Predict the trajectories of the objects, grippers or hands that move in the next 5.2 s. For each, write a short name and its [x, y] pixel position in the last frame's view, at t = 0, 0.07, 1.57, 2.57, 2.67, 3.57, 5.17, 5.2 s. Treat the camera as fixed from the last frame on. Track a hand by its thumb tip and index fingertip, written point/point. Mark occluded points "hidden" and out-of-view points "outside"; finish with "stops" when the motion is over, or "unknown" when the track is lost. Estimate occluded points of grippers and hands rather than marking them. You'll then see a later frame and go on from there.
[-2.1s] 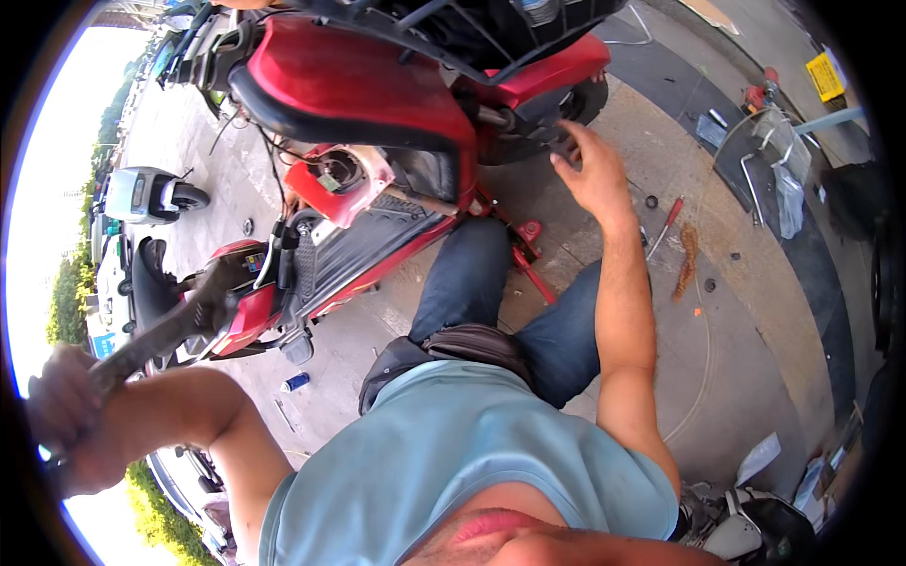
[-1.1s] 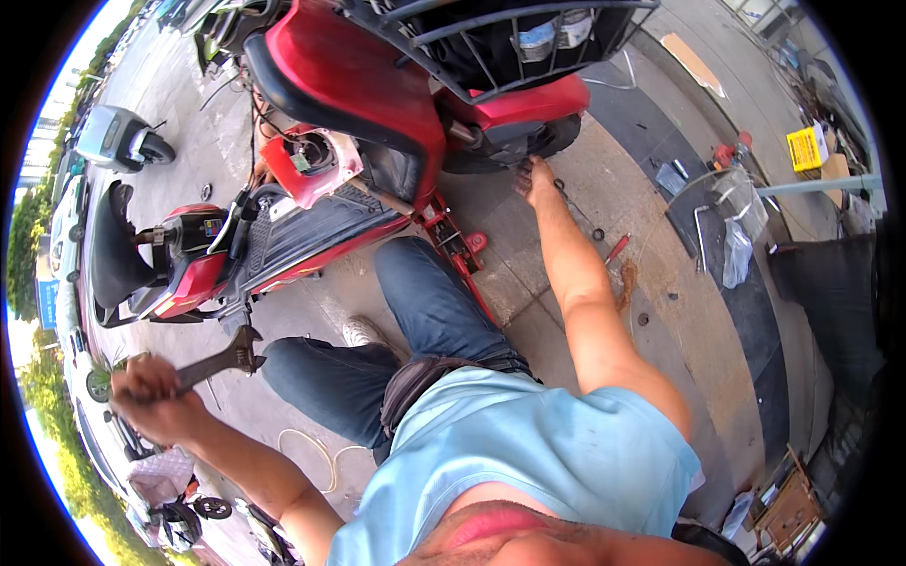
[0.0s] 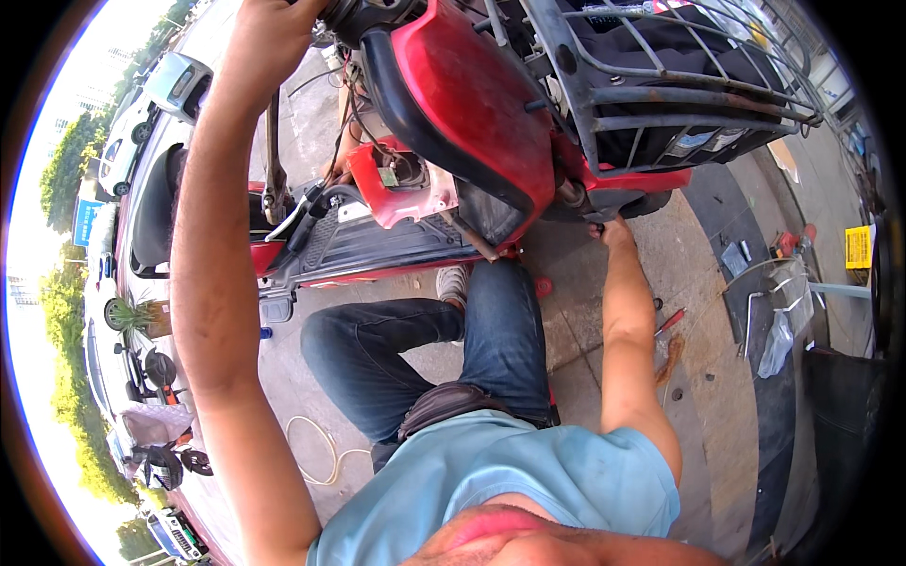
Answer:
large adjustable wrench: [272, 134] [274, 133] [252, 135] [272, 128] [274, 122] [335, 117] [318, 117] [311, 129]
left hand: outside/[314, 7] outside/[317, 6] outside outside outside [321, 20]/[316, 40] [278, 9]/[289, 9] [258, 22]/[275, 19]
right hand: [591, 201]/[592, 208] [591, 200]/[592, 208] [585, 199]/[586, 207] [589, 204]/[591, 211] [588, 202]/[590, 210] [590, 205]/[590, 211] [603, 213]/[596, 218] [604, 222]/[597, 227]

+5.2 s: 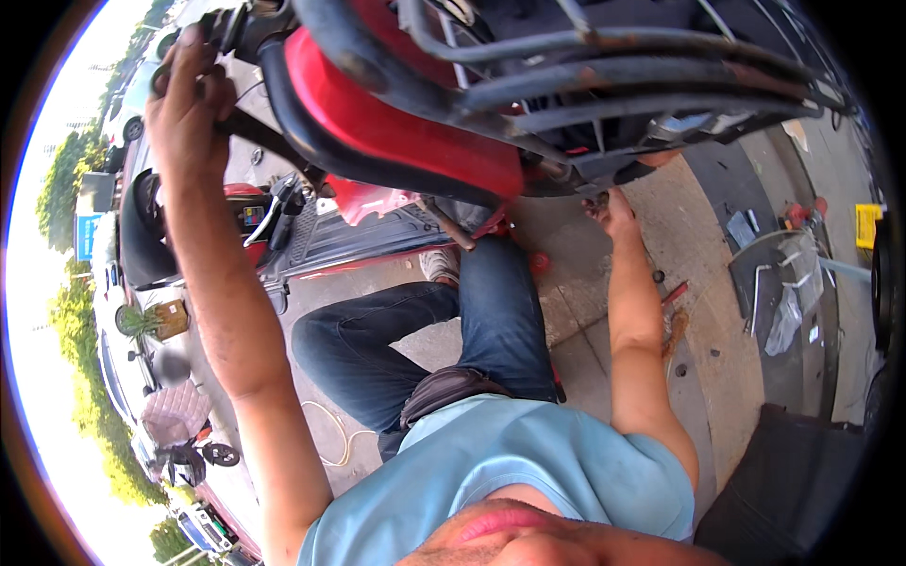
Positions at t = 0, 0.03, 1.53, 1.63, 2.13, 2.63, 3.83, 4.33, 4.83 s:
large adjustable wrench: [255, 133] [250, 147] [584, 435] [495, 449] [255, 231] [301, 102] outside hidden hidden
metal steering stem nut: [224, 31] [224, 31] hidden hidden [250, 23] [267, 9] hidden hidden hidden
left hand: [187, 40]/[205, 31] [171, 58]/[194, 45] [232, 28]/outside [246, 24]/outside [315, 18]/outside [338, 14]/outside outside outside outside
right hand: [598, 182]/[591, 187] [599, 192]/[592, 197] [540, 442]/[585, 413] [448, 450]/[524, 447] [232, 176]/[234, 185] [293, 104]/[304, 55] unknown

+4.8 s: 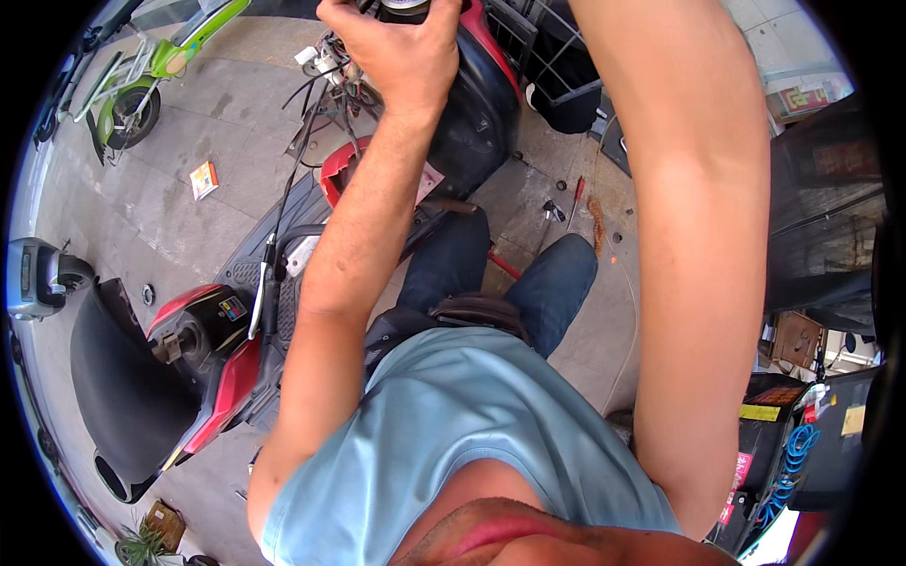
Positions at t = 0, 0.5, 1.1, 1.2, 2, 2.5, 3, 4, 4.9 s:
large adjustable wrench: hidden hidden [613, 174] [582, 196] [506, 237] stops

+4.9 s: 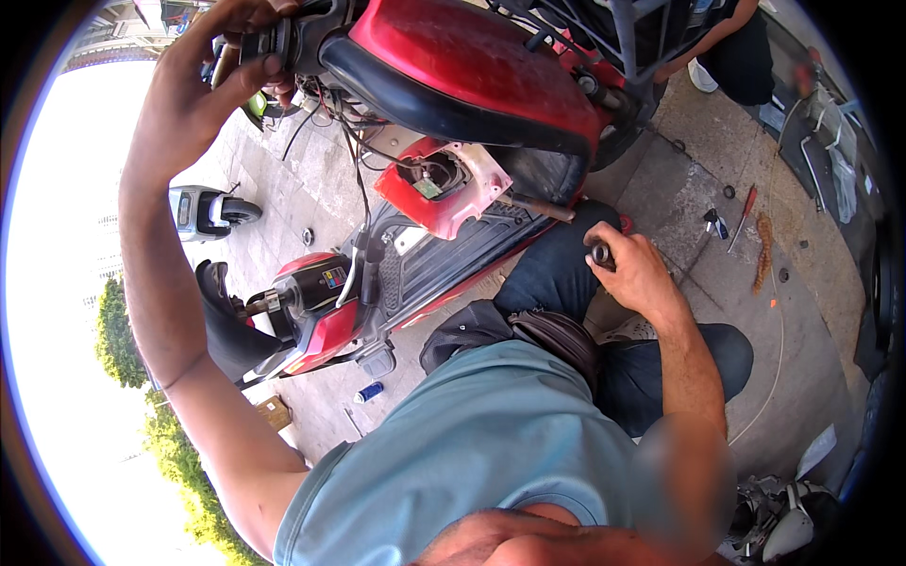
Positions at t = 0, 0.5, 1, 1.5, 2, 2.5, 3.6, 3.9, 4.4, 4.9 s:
left hand: [264, 61]/[269, 8] [258, 56]/[258, 13] [261, 57]/[252, 22] stops

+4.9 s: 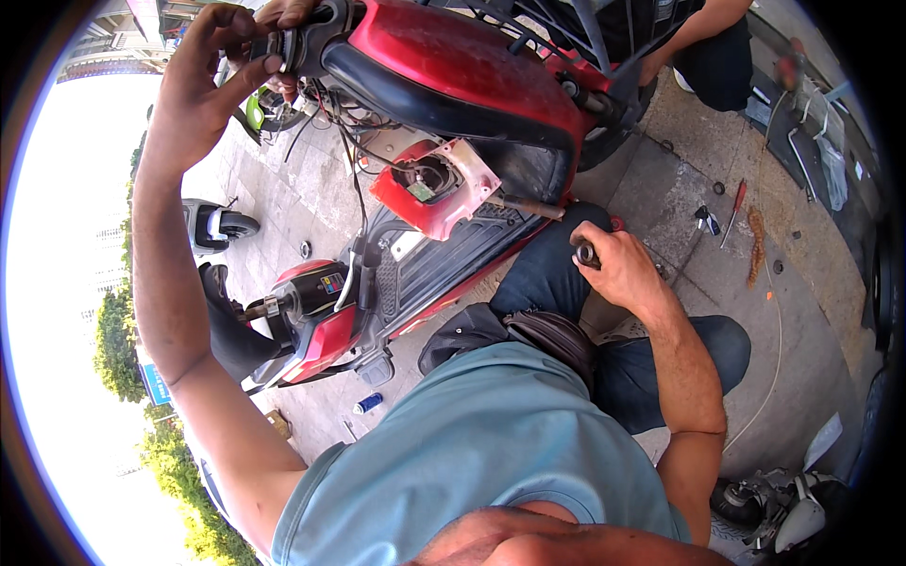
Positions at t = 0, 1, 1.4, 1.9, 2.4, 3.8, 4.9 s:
large adjustable wrench: [587, 255] [744, 250] [732, 260] [702, 273] [703, 276] [639, 247] [594, 256]
metal steering stem nut: [275, 50] [238, 58] hidden hidden hidden [289, 44] [280, 44]
left hand: [265, 61]/[256, 30] [235, 68]/[230, 31] [180, 90]/[175, 66] [134, 109]/[138, 101] [138, 112]/[140, 106] [283, 63]/[290, 18] [270, 56]/[271, 9]
right hand: [582, 258]/[583, 242] [718, 227]/[724, 213] [724, 256]/[730, 252] [695, 265]/[702, 269] [695, 267]/[707, 271] [602, 235]/[621, 242] [568, 252]/[587, 251]

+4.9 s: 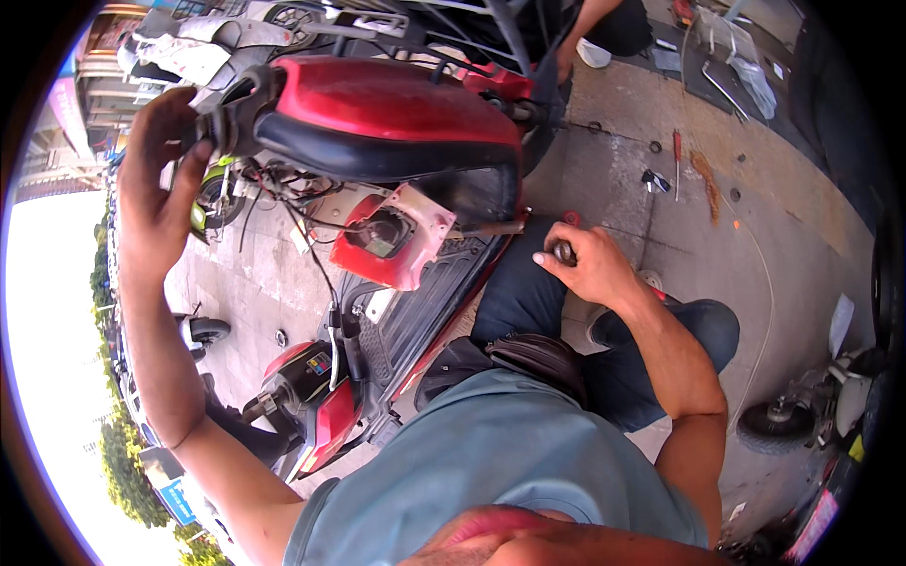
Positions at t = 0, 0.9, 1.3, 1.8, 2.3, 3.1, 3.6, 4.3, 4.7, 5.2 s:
large adjustable wrench: [565, 255] [564, 184] [524, 131] [606, 142] [551, 132] [532, 127] [531, 125] [613, 177] [620, 190] [766, 224]
metal steering stem nut: [207, 130] [188, 137] [192, 139] [195, 135] [197, 134] [198, 136] [201, 134] [216, 126] [227, 124] [219, 128]
left hand: [200, 144]/[191, 95] [174, 148]/[176, 125] [177, 147]/[178, 123] [180, 148]/[179, 125] [180, 146]/[178, 124] [179, 144]/[180, 127] [179, 145]/[180, 127] [208, 153]/[199, 114] [209, 126]/[200, 114] [208, 154]/[213, 113]
right hand: [540, 259]/[556, 252] [553, 186]/[558, 169] [519, 137]/[517, 105] [566, 104]/[560, 82] [544, 152]/[539, 130] [516, 136]/[519, 101] [512, 132]/[518, 99] [567, 144]/[566, 119] [571, 159]/[573, 134] unknown

